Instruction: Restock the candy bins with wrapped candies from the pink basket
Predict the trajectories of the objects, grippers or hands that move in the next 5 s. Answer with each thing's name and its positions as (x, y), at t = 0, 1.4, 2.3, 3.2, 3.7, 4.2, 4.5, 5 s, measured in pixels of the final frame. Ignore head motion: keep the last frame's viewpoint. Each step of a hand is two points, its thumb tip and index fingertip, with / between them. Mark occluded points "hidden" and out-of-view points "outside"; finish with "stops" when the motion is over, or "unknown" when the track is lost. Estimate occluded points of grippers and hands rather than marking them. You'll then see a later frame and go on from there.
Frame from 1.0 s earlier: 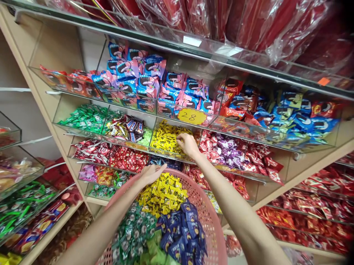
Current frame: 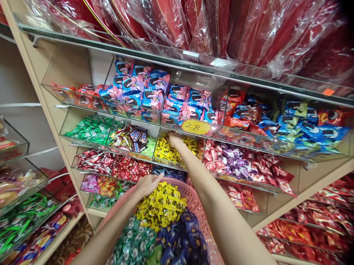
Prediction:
pink plastic basket: (159, 232) (165, 234) (167, 239) (162, 225) (154, 218) (156, 221) (156, 222) (158, 226)
yellow wrapped candy: hidden (174, 144) (177, 185) hidden hidden hidden hidden hidden
left hand: (162, 175)/(160, 179) (166, 174)/(163, 177) (171, 174)/(167, 179) (161, 174)/(158, 178) (154, 174)/(152, 179) (155, 175)/(154, 180) (156, 174)/(154, 180) (159, 175)/(157, 180)
right hand: (168, 138)/(168, 135) (175, 149)/(174, 142) (182, 188)/(180, 187) (175, 140)/(175, 138) unknown

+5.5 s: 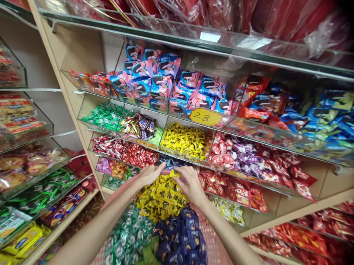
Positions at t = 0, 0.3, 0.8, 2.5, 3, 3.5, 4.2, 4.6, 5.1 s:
pink plastic basket: (159, 227) (153, 233) (129, 238) (180, 228) (175, 222) (170, 227) (168, 219) (170, 217) (171, 214)
left hand: (165, 164)/(159, 176) (162, 168)/(157, 180) (144, 183)/(142, 194) (184, 137)/(183, 135) (182, 137)/(181, 133) (180, 131)/(182, 131) (187, 139)/(189, 139) (179, 182)/(178, 185) (177, 181)/(176, 184)
right hand: (175, 178)/(172, 169) (162, 195)/(159, 190) (137, 212)/(135, 205) (202, 176)/(197, 183) (201, 171)/(196, 181) (200, 171)/(196, 181) (194, 168)/(191, 178) stops

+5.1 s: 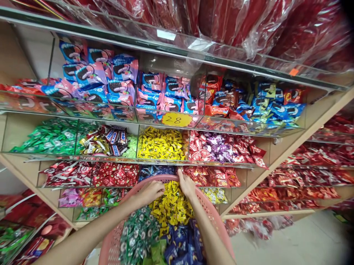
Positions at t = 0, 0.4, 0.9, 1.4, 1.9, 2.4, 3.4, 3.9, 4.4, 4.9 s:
pink plastic basket: (165, 228) (167, 230) (170, 234) (170, 235) (168, 234) (169, 230) (171, 232) (169, 236) stops
yellow wrapped candy: hidden hidden hidden hidden hidden hidden (163, 146) (174, 184) hidden hidden
left hand: (164, 191)/(164, 194) (168, 180)/(169, 181) (157, 147)/(160, 145) (165, 144)/(167, 142) (176, 185)/(180, 187) (175, 166)/(178, 166) (164, 150)/(166, 145) (178, 188)/(184, 182) (181, 195)/(188, 191) (179, 194)/(185, 191)
right hand: (180, 170)/(178, 181) (182, 172)/(180, 181) (186, 174)/(184, 184) (185, 173)/(183, 181) (185, 171)/(183, 183) (186, 172)/(184, 182) (188, 172)/(186, 182) stops

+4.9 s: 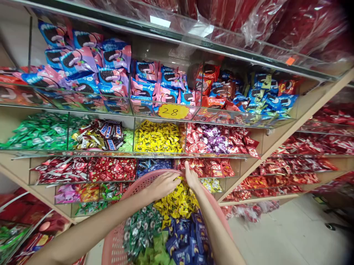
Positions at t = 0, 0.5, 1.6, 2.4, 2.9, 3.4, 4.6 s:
pink plastic basket: (166, 225) (169, 225) (171, 226) (170, 227) (169, 223) hidden (153, 240)
left hand: (176, 185)/(182, 182) (162, 143)/(158, 151) (160, 130)/(160, 141) (156, 187)/(159, 190) (159, 185)/(161, 186) (179, 171)/(179, 172) (153, 179)/(151, 186)

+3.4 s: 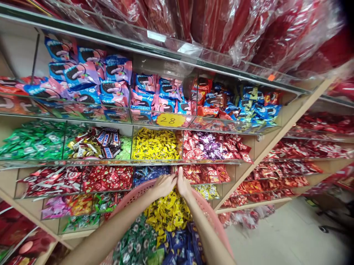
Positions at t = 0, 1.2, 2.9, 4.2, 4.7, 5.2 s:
pink plastic basket: hidden (151, 254) outside outside (141, 256) (136, 263)
left hand: (177, 178)/(177, 179) (151, 187)/(149, 194) (81, 219)/(72, 231) (137, 195)/(134, 199) (140, 186)/(135, 192) (133, 189)/(128, 195)

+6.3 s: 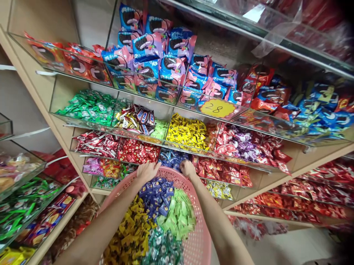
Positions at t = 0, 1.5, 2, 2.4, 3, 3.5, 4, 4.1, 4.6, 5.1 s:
right hand: (182, 166)/(180, 168) (167, 188)/(167, 192) (184, 163)/(184, 164) (173, 160)/(174, 162) unknown

